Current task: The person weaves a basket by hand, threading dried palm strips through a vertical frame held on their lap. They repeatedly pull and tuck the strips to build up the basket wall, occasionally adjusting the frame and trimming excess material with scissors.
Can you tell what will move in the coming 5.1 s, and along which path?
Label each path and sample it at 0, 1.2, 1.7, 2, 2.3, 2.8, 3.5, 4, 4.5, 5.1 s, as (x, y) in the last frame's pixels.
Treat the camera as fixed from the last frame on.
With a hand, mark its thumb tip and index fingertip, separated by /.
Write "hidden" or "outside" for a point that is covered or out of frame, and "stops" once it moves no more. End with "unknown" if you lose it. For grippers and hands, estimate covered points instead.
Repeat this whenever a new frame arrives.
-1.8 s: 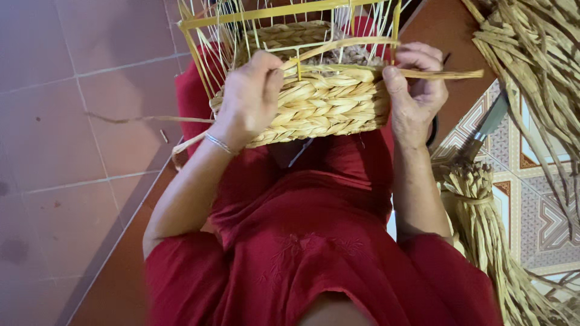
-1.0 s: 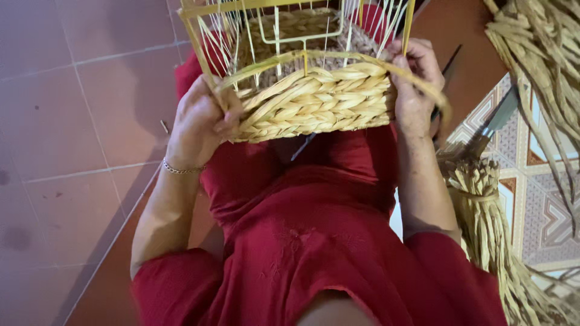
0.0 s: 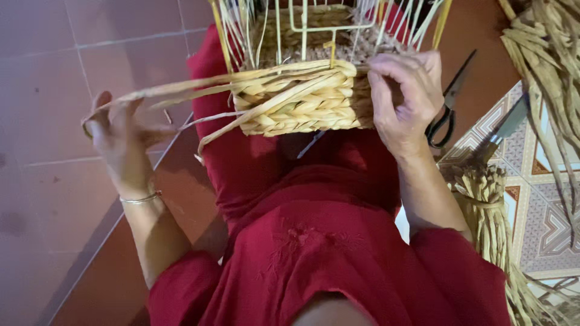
woven basket with wire frame: (326, 68) (324, 59) (323, 58) (325, 55) (324, 55) (324, 48) stops
dried palm strip: (195, 84) (250, 75) (237, 77) (249, 72) (220, 74) (188, 64) (254, 64) (256, 78) (242, 65) (252, 70)
left hand: (114, 111)/(129, 115) (224, 78)/(206, 74) (238, 106)/(236, 99) (221, 78)/(217, 74) (294, 67)/(291, 57) (298, 57)/(285, 50) (261, 79)/(249, 58) (254, 89)/(246, 70) (239, 72)/(224, 64) (239, 82)/(239, 74)
right hand: (372, 71)/(375, 68) (338, 67)/(335, 61) (317, 87)/(311, 58) (311, 66)/(314, 57) (322, 64)/(325, 55) (326, 63)/(329, 51) (311, 70)/(314, 61) (315, 61)/(317, 63) (306, 50)/(323, 27) (301, 75)/(292, 58)

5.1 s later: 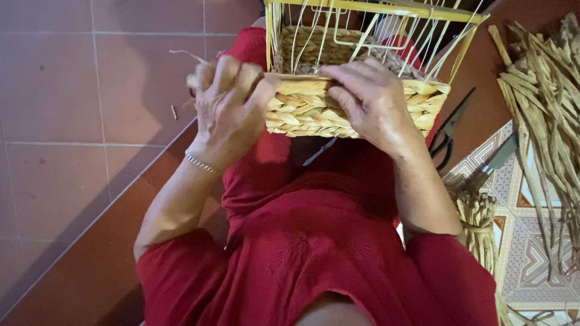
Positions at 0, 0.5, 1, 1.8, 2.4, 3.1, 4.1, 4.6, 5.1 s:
woven basket with wire frame: (358, 71) (361, 66) (360, 68) (358, 69) (358, 68) (350, 82) (330, 88) (366, 77) (364, 67)
dried palm strip: (285, 78) (254, 37) (272, 49) (274, 34) (298, 79) (290, 89) (264, 98) (280, 84) (263, 78)
long dried palm strip: hidden hidden hidden hidden hidden hidden (482, 109) (356, 130) (237, 117)
left hand: (272, 87)/(273, 80) (313, 65)/(311, 53) (289, 89)/(305, 96) (318, 83)/(306, 79) (288, 85)/(290, 59) (262, 87)/(254, 88) (239, 95)/(230, 81) (332, 124)/(336, 108) unknown
right hand: (329, 89)/(325, 72) (337, 75)/(341, 72) (333, 66)/(335, 58) (339, 64)/(342, 62) (327, 85)/(320, 75) (399, 83)/(400, 69) (485, 132)/(491, 124) (382, 161)/(384, 155) (347, 88)/(350, 68)

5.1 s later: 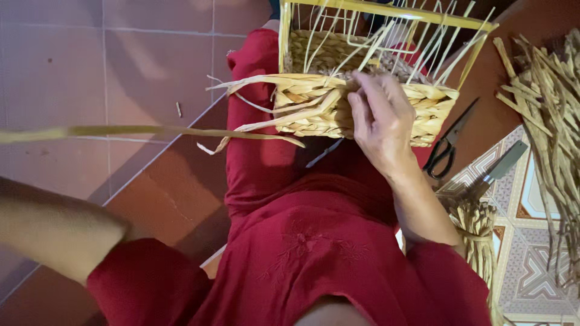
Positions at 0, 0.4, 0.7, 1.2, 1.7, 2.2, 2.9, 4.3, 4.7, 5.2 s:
woven basket with wire frame: (370, 74) (366, 67) (364, 62) (367, 66) (366, 65) (364, 67) (365, 64) (362, 62) stops
dried palm strip: (267, 80) (254, 75) (253, 73) hidden hidden hidden hidden hidden hidden hidden
long dried palm strip: (239, 119) (105, 98) (123, 84) (149, 67) (150, 72) (153, 71) (117, 75) (220, 143) (229, 133) (219, 137)
right hand: (351, 94)/(356, 75) (331, 74)/(340, 65) (330, 73)/(336, 74) (330, 90)/(338, 88) (330, 66)/(341, 60) (321, 67)/(316, 62) (319, 65)/(321, 60) (305, 57)/(311, 63) (300, 57)/(324, 37) (295, 64)/(300, 55)

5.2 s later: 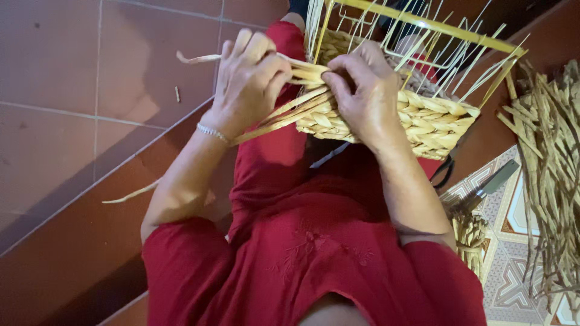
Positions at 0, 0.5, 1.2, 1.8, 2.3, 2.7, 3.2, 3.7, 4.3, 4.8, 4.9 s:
woven basket with wire frame: (397, 81) (394, 83) (395, 83) (398, 77) (399, 77) (400, 74) (401, 75) (393, 88) (374, 104) (382, 95) (384, 93)
long dried palm strip: (245, 138) (284, 121) (187, 11) (231, 16) outside outside (341, 5) (288, 22) (235, 30) (193, 47) (190, 52)
left hand: (288, 70)/(282, 67) (284, 132)/(280, 107) (292, 72)/(289, 59) (296, 71)/(295, 68) (281, 46)/(270, 35) (308, 49)/(321, 43) (298, 43)/(307, 19) (271, 41)/(278, 42) (207, 45)/(223, 60) (181, 48)/(212, 65) (180, 51)/(215, 62)
right hand: (328, 74)/(336, 67) (324, 75)/(324, 64) (322, 81)/(325, 68) (331, 70)/(334, 56) (333, 60)/(346, 39) (334, 55)/(337, 48) (318, 88)/(326, 72) (497, 118)/(494, 109) (458, 122)/(448, 119) (468, 112)/(454, 114) (471, 110)/(456, 116)

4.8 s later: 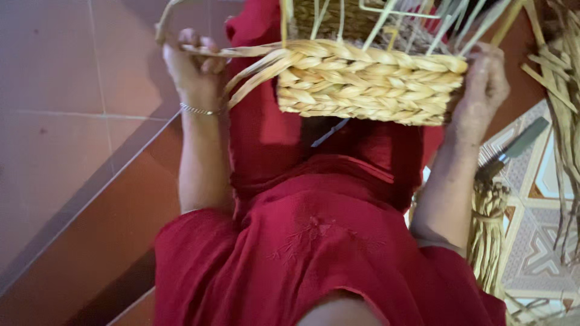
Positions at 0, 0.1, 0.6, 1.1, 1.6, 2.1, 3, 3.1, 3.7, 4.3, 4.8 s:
woven basket with wire frame: (376, 50) (379, 47) (370, 62) (364, 69) (380, 49) (390, 28) (394, 18) (394, 15) outside (298, 46) (299, 42)
long dried palm strip: (165, 23) (165, 29) (162, 18) (168, 20) (168, 36) (170, 9) (196, 25) (208, 23) (250, 73) (281, 145) (283, 136)
left hand: (154, 25)/(188, 40) (154, 29)/(191, 36) (150, 29)/(167, 29) (155, 28)/(182, 32) (127, 47)/(165, 61) (218, 31)/(229, 39) (239, 7)/outside (207, 20)/(197, 4) (154, 9)/(149, 11) (223, 86)/(194, 70) (270, 65)/(268, 67)
right hand: (481, 58)/(464, 62) (485, 54)/(467, 64) (496, 91)/(485, 74) (469, 87)/(463, 73) (477, 71)/(495, 58) (323, 27)/(318, 13) (294, 18)/(310, 3) (294, 13)/outside outside (417, 38)/(415, 19) (412, 35)/(414, 14)

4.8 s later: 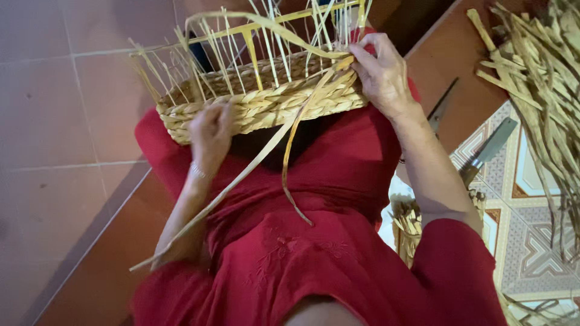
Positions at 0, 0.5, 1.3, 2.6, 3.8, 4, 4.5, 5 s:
woven basket with wire frame: (258, 80) (253, 75) (256, 80) (256, 81) (256, 81) (257, 80) (264, 74) (272, 72)
long dried palm strip: (245, 174) (230, 168) (272, 188) (284, 174) stops
left hand: (230, 106)/(230, 109) (300, 67)/(307, 66) (336, 80)/(338, 84) (294, 102)/(288, 98) (287, 109)/(282, 101) (286, 109)/(281, 100) (276, 110)/(269, 106) (263, 32)/(263, 36)
right hand: (356, 64)/(352, 47) (355, 55)/(356, 49) (356, 56)/(363, 50) (377, 44)/(379, 35) (360, 31)/(365, 41) (363, 50)/(367, 48) (368, 4)/(371, 2) (377, 20)/(380, 13)

